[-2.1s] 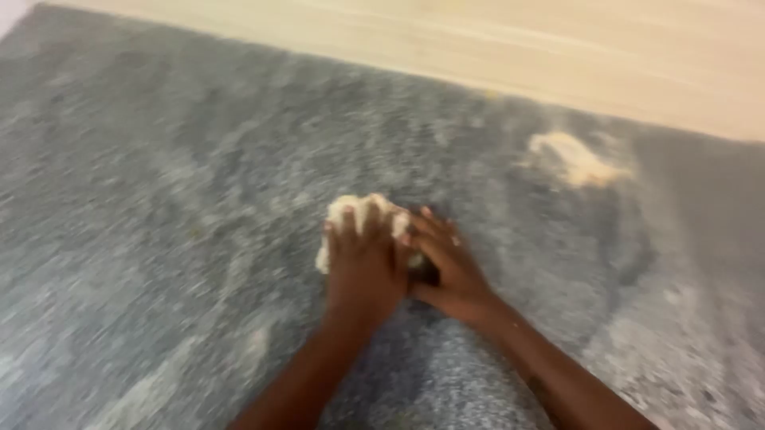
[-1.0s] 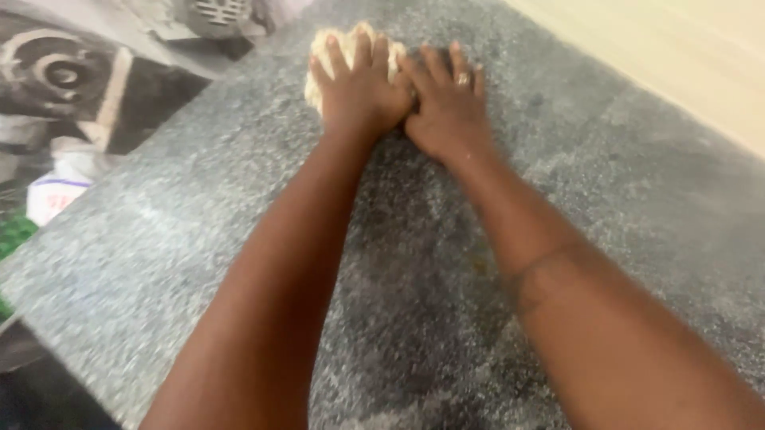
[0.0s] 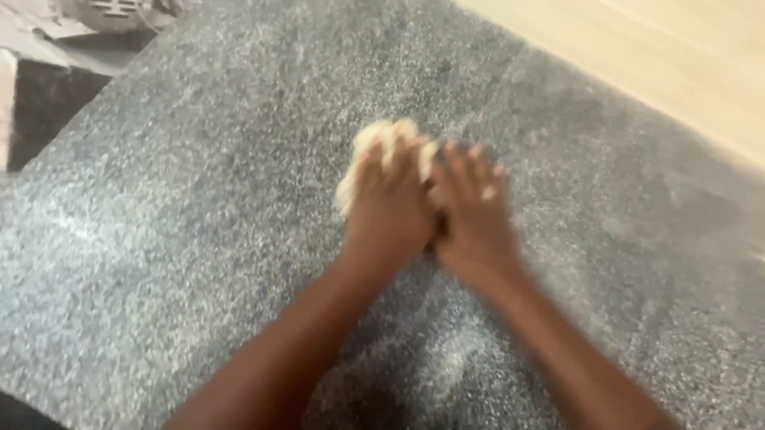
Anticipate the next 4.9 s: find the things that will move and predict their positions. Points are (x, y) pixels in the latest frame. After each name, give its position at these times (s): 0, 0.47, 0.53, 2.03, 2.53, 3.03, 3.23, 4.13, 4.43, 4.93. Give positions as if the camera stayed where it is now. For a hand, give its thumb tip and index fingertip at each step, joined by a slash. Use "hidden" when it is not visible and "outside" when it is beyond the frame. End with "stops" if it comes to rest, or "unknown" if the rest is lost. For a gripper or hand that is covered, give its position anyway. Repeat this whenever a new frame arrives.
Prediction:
cream-colored cleaning rag: (382, 165) (58, 323) (32, 289) (431, 187) (382, 235) outside (640, 337) outside outside outside
dark scrubbing pad: (451, 173) (168, 285) (143, 254) (492, 222) (456, 259) (640, 357) (723, 401) outside outside outside
left hand: (438, 214)/(424, 182) (139, 306)/(107, 252) (123, 270)/(96, 219) (477, 226)/(473, 181) (431, 271)/(438, 229) outside (664, 385)/(688, 345) outside outside outside
right hand: (436, 222)/(432, 149) (161, 345)/(120, 273) (147, 311)/(106, 242) (450, 261)/(482, 206) (409, 302)/(430, 247) unknown

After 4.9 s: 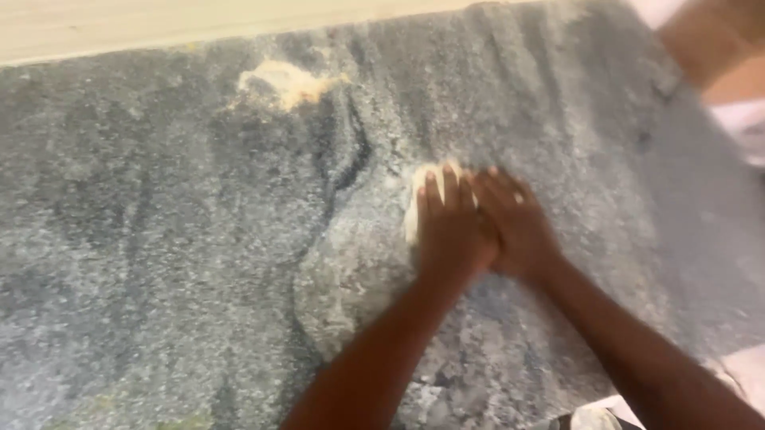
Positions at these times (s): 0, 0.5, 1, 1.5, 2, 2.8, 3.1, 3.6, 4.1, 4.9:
cream-colored cleaning rag: (439, 201) (599, 211) (629, 113) (520, 64) (540, 84) (499, 26) (408, 39) (341, 52) (363, 81) (254, 113)
dark scrubbing pad: (493, 193) (663, 235) (610, 136) (571, 66) hidden hidden hidden hidden hidden hidden
left hand: (482, 218)/(467, 183) (665, 242)/(643, 190) (675, 121)/(655, 93) (560, 55)/(525, 38) (569, 91)/(556, 78) (532, 21)/(528, 11) (435, 32)/(424, 20) (365, 40)/(362, 51) (386, 73)/(382, 74) (271, 109)/(260, 97)
right hand: (460, 240)/(467, 179) (606, 268)/(648, 218) (646, 148)/(685, 124) (546, 81)/(551, 60) (559, 112)/(578, 75) (528, 27)/(533, 15) (428, 43)/(432, 28) (362, 39)/(369, 33) (392, 90)/(385, 61) (285, 122)/(276, 93)

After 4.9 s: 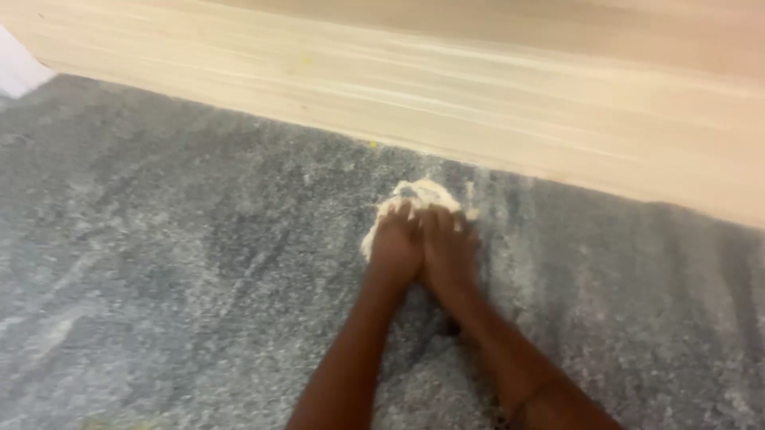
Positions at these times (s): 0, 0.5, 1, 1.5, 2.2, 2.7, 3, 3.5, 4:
cream-colored cleaning rag: (394, 227) (322, 228) (383, 219) (435, 211) (305, 253) (201, 240) (15, 368) (204, 308) outside
dark scrubbing pad: hidden (370, 233) hidden hidden (365, 251) (263, 241) (112, 357) (224, 364) (77, 326)
left hand: (411, 230)/(407, 214) (345, 235)/(351, 225) (399, 228)/(403, 214) (449, 216)/(444, 209) (337, 262)/(330, 228) (231, 259)/(229, 222) (60, 372)/(67, 328) (230, 324)/(229, 279) (35, 317)/(39, 296)
right hand: (418, 247)/(423, 219) (345, 258)/(353, 226) (399, 237)/(411, 218) (458, 219)/(452, 201) (337, 276)/(338, 240) (221, 271)/(228, 230) (71, 386)/(63, 336) (197, 378)/(207, 322) (27, 381)/(32, 313)

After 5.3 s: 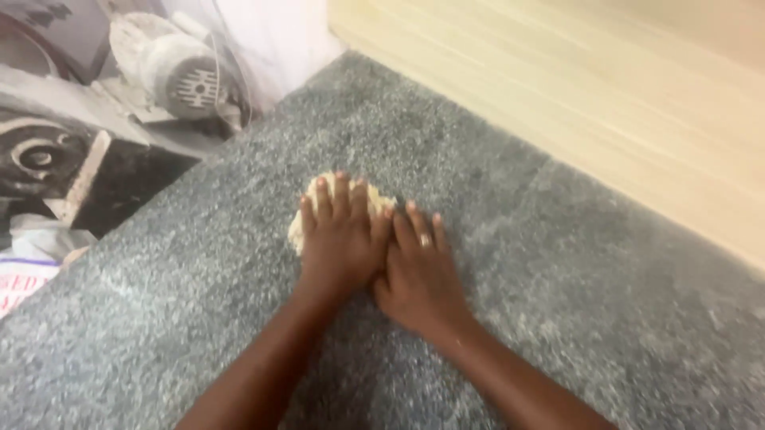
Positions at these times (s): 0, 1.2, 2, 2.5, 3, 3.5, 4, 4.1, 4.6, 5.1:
cream-colored cleaning rag: (338, 213) (496, 143) (489, 272) outside (291, 262) (340, 159) (397, 108) (404, 110) (479, 156) (534, 246)
dark scrubbing pad: (409, 233) (556, 170) (564, 316) outside (367, 286) (398, 182) (453, 128) (460, 130) (537, 185) (597, 309)
left hand: (387, 210)/(360, 179) (540, 144)/(510, 120) (549, 283)/(518, 241) outside/(336, 364) (338, 260)/(317, 222) (379, 162)/(362, 132) (435, 107)/(417, 84) (441, 106)/(422, 84) (522, 158)/(503, 132) (586, 271)/(562, 229)
right hand: (374, 266)/(383, 215) (517, 182)/(531, 150) (523, 335)/(531, 287) outside/(382, 426) (342, 317)/(344, 267) (370, 193)/(379, 162) (427, 133)/(438, 110) (432, 130)/(445, 109) (500, 182)/(510, 167) (555, 310)/(575, 278)

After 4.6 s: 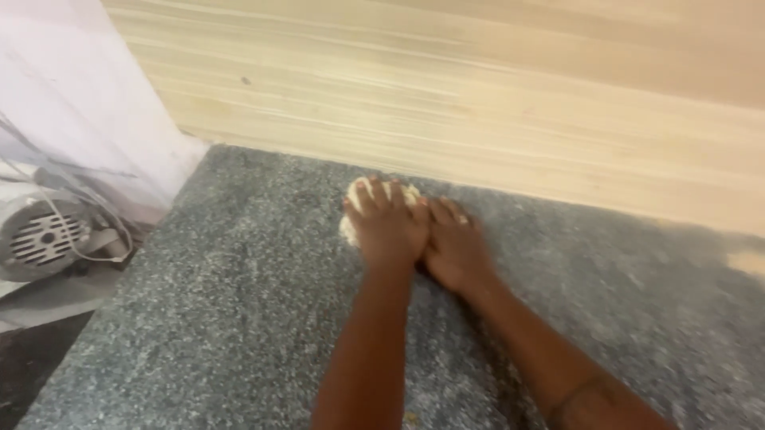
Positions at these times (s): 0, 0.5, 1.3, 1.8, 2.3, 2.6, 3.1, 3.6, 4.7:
cream-colored cleaning rag: (380, 210) (470, 283) outside outside (184, 383) (152, 351) (249, 231) (349, 194) (400, 387)
dark scrubbing pad: (445, 217) (547, 317) outside outside outside (238, 354) (313, 237) (410, 194) (477, 408)
left hand: (421, 199)/(391, 178) (524, 290)/(485, 253) outside unknown
right hand: (411, 230)/(413, 208) (515, 336)/(516, 294) outside outside outside (187, 401)/(203, 342) (288, 267)/(285, 229) (386, 205)/(384, 188) outside/(438, 391)

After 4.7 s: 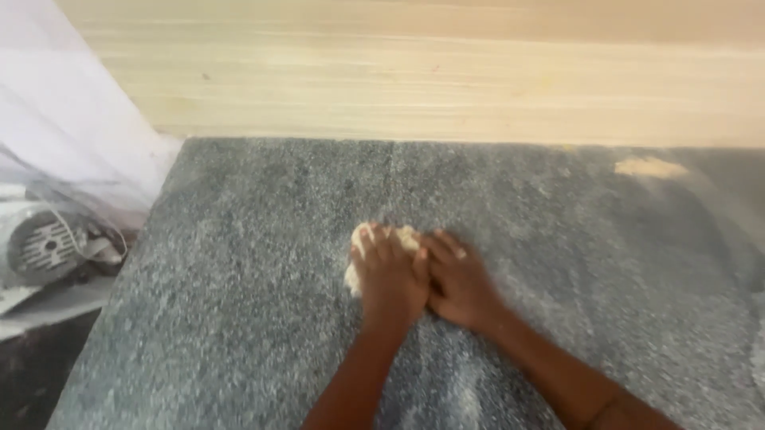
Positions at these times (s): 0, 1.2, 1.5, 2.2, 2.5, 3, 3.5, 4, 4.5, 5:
cream-colored cleaning rag: (382, 254) (265, 357) (231, 423) (339, 293) (268, 266) (355, 222) (304, 205) (249, 250) (191, 275) (241, 157)
dark scrubbing pad: (440, 260) (377, 303) (398, 305) (391, 277) (470, 237) (398, 226) (473, 188) (493, 219) (452, 252) (436, 154)
left hand: (424, 249)/(393, 229) (294, 372)/(289, 357) (269, 394)/(233, 373) (343, 297)/(326, 269) (285, 269)/(274, 244) (363, 233)/(351, 204) (331, 205)/(294, 181) (289, 259)/(253, 238) (215, 275)/(192, 253) (266, 151)/(230, 135)
right hand: (420, 283)/(411, 256) (387, 332)/(374, 290) (408, 326)/(398, 283) (384, 300)/(378, 255) (460, 261)/(458, 218) (395, 246)/(396, 201) (452, 197)/(468, 178) (465, 234)/(484, 203) (449, 261)/(451, 220) (415, 152)/(446, 138)

